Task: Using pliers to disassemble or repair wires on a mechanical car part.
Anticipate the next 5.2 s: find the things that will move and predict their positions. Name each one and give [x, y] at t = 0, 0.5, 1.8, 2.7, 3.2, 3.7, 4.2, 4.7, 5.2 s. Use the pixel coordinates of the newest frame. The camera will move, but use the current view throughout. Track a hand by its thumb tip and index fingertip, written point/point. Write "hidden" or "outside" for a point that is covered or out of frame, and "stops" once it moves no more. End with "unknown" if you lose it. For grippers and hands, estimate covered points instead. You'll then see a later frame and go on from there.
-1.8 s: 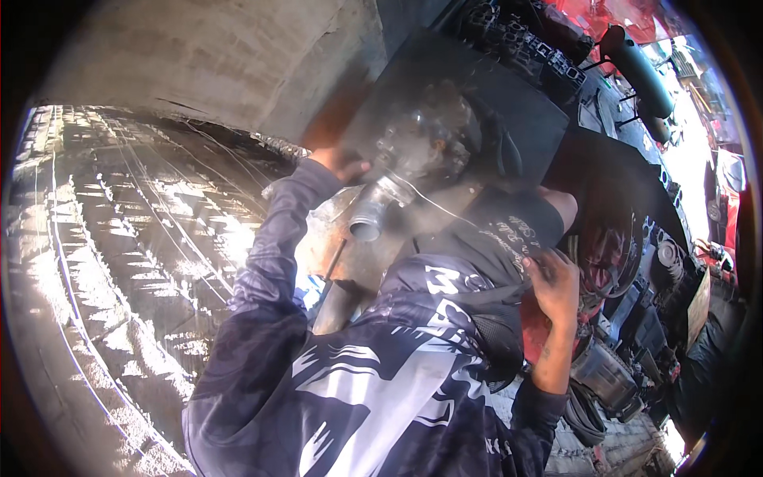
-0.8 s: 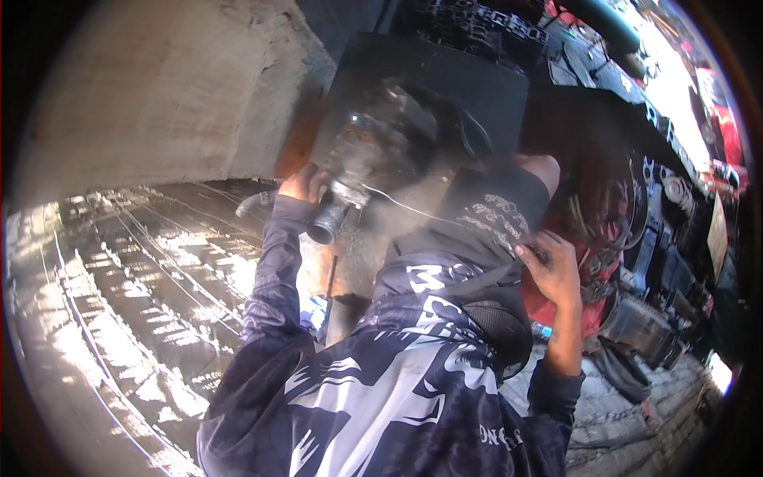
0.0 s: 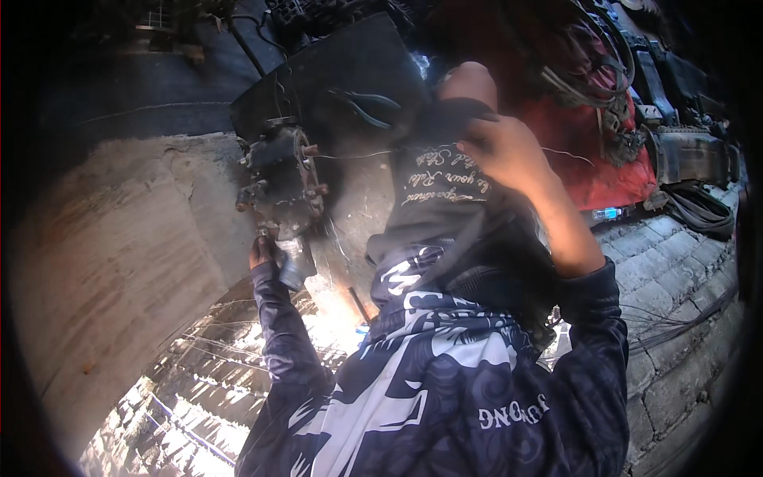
metal engine part with pipe outlet: [281, 188] [295, 188] [294, 184] [298, 183] [301, 189] [288, 183] [294, 175] [293, 170] [305, 178]
long thin metal wire: [399, 150] [386, 124] [338, 138] [326, 141] [343, 136] [327, 137] [248, 148] [250, 140] [254, 126]
left hand: [259, 237]/[268, 234] [255, 230]/[264, 231] [244, 177]/[246, 177] [251, 167]/[247, 165] [238, 175]/[237, 173] [231, 171]/[234, 165] [272, 159]/[272, 145] [262, 165]/[261, 151] [293, 144]/[288, 135]
right hand: [466, 146]/[471, 136] [441, 103]/[436, 94] [371, 131]/[365, 121] [348, 136]/[341, 127] [379, 125]/[386, 118] [373, 129]/[374, 124] [258, 138]/[256, 135] [263, 121]/[257, 121] [235, 137]/[238, 139]

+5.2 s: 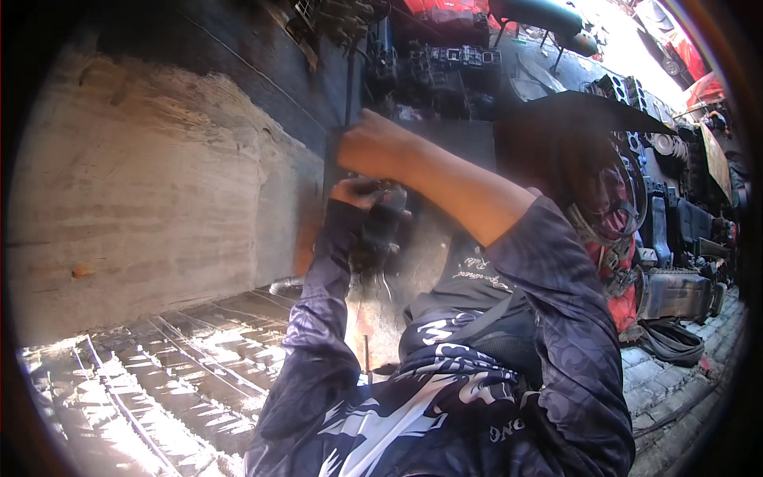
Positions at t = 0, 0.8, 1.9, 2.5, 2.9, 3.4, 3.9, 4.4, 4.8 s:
metal engine part with pipe outlet: [379, 227] [372, 231] [366, 235] [366, 235] [378, 235] [374, 231] [361, 237] [368, 236] [366, 220]
long thin metal wire: [370, 162] [380, 148] [372, 151] [369, 153] [363, 156] [354, 151] [366, 148] stops
left hand: [385, 194]/[381, 184] [386, 190]/[389, 188] [366, 208]/[358, 199] [353, 200]/[346, 198] [372, 211]/[364, 208] [374, 221]/[372, 213] [350, 227]/[363, 211] [373, 194]/[371, 190] [365, 184]/[365, 186]
right hand: [360, 163]/[359, 165] [392, 195]/[392, 185] [390, 195]/[388, 184] [378, 205]/[381, 203] [389, 198]/[394, 196] [377, 190]/[369, 187] [365, 233]/[378, 212] [362, 236]/[367, 222] [361, 227]/[366, 211]

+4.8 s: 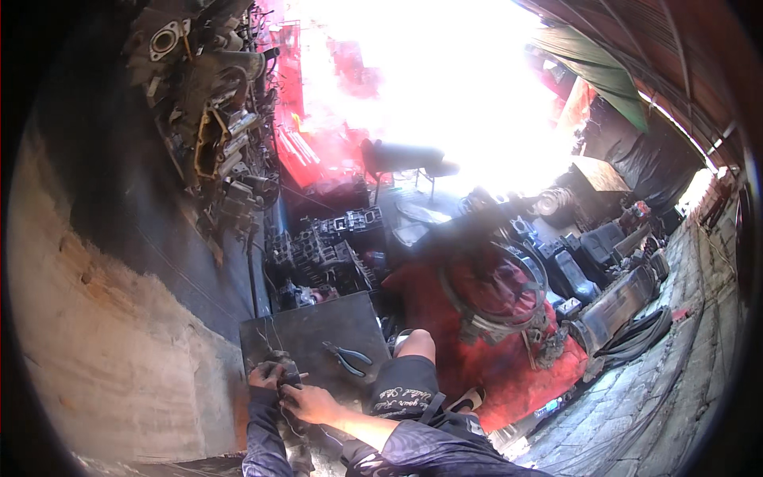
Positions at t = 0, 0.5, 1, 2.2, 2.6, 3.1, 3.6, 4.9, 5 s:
metal engine part with pipe outlet: [287, 396] [293, 397] [295, 399] [293, 398] [292, 398] [302, 401] [294, 413] outside outside
left hand: [280, 367]/[281, 368] [278, 367]/[279, 370] [277, 367]/[278, 371] [272, 368]/[275, 372] [270, 367]/[273, 371] [273, 364]/[276, 368] [260, 367]/[262, 357] [263, 214]/[264, 208] [256, 205]/[257, 202]
right hand: [284, 402]/[285, 388] [286, 405]/[287, 393] [287, 405]/[286, 393] [283, 405]/[285, 393] [285, 403]/[286, 394] [295, 398]/[291, 386] [357, 228]/[368, 185] [255, 438]/[266, 417] [255, 440]/[269, 421]

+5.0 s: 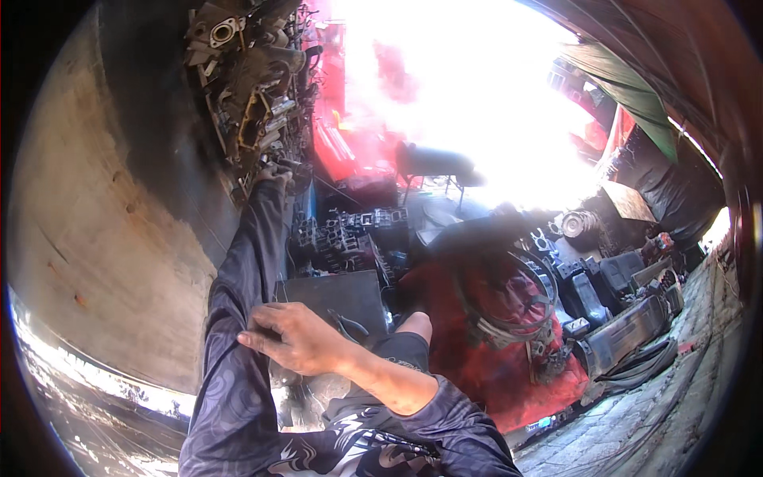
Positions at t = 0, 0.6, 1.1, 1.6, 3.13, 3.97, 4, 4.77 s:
left hand: [291, 176]/[293, 174] [278, 201]/[278, 199] [281, 181]/[285, 183] [265, 147]/[268, 146] [291, 198]/[295, 192] [306, 183]/[305, 184] [305, 181]/[304, 182] [305, 193]/[303, 189]
right hand: [242, 343]/[260, 335] [259, 327]/[271, 330] [295, 339]/[291, 326] [295, 426]/[273, 418] [260, 331]/[285, 319] [284, 370]/[270, 354] [280, 369]/[264, 354] [303, 396]/[297, 390]

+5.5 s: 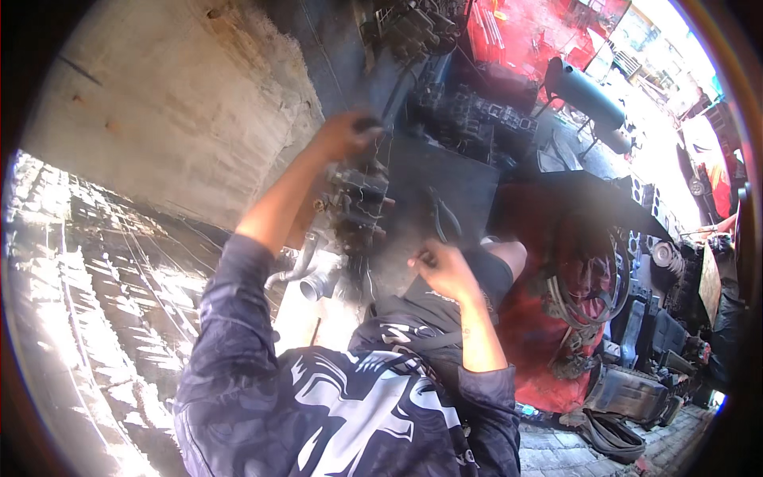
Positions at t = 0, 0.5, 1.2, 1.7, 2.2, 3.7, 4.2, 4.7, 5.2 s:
metal engine part with pipe outlet: [352, 215] [361, 218] [361, 208] [353, 216] [347, 218] [371, 210] [362, 210] [357, 221] [363, 221]
long thin metal wire: [389, 155] [389, 155] [389, 155] [410, 196] [402, 179] [391, 208] [447, 196] [438, 197] [427, 199]
left hand: [382, 132]/[379, 122] [376, 182]/[371, 179] [362, 175]/[361, 179] [345, 174]/[346, 176] [338, 198]/[345, 181] [365, 182]/[364, 176] [371, 192]/[384, 182] [366, 191]/[375, 189] [362, 198]/[372, 193]
right hand: [415, 260]/[422, 258] [356, 207]/[370, 201] [342, 225]/[345, 221] [371, 200]/[369, 196] [365, 191]/[359, 198] [369, 220]/[373, 221] [386, 191]/[389, 195] [378, 197]/[384, 193] [384, 239]/[394, 234]

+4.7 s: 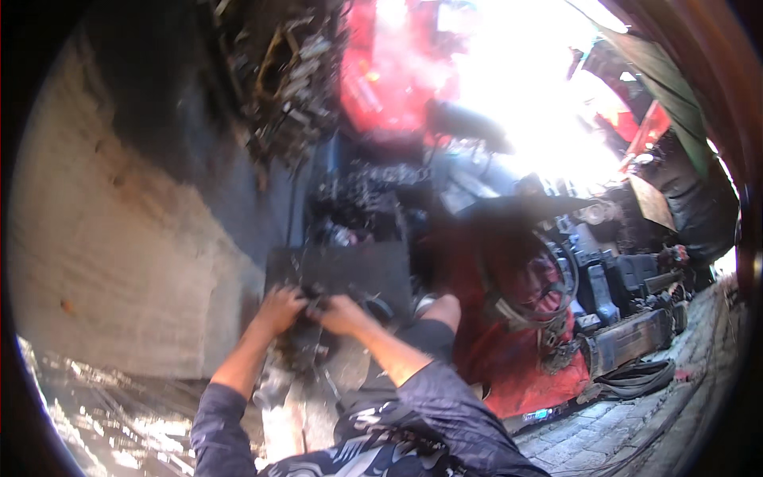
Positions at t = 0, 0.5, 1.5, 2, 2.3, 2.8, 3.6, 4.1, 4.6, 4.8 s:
metal engine part with pipe outlet: [298, 340] [302, 336] [305, 335] [306, 330] [305, 335] [305, 325] [312, 334] [313, 334] [309, 334] [305, 334]
teal-handled pliers: [379, 308] [379, 308] [368, 305] [365, 301] [365, 306] [364, 328] [331, 332] [324, 337] [310, 336] [307, 334]
left hand: [297, 309]/[304, 303] [296, 315]/[303, 307] [308, 315]/[303, 298] [307, 312]/[304, 299] [306, 317]/[303, 304] [284, 308]/[284, 293] [294, 312]/[295, 298] [296, 308]/[299, 290] [296, 305]/[297, 296] [296, 303]/[295, 297]
right hand: [308, 312]/[312, 306] [328, 345]/[336, 337] [376, 329]/[378, 305] [373, 323]/[376, 307] [372, 328]/[373, 312] [382, 331]/[379, 339] [346, 355]/[339, 321] [333, 365]/[341, 339] [316, 372]/[325, 343] [315, 373]/[326, 344]

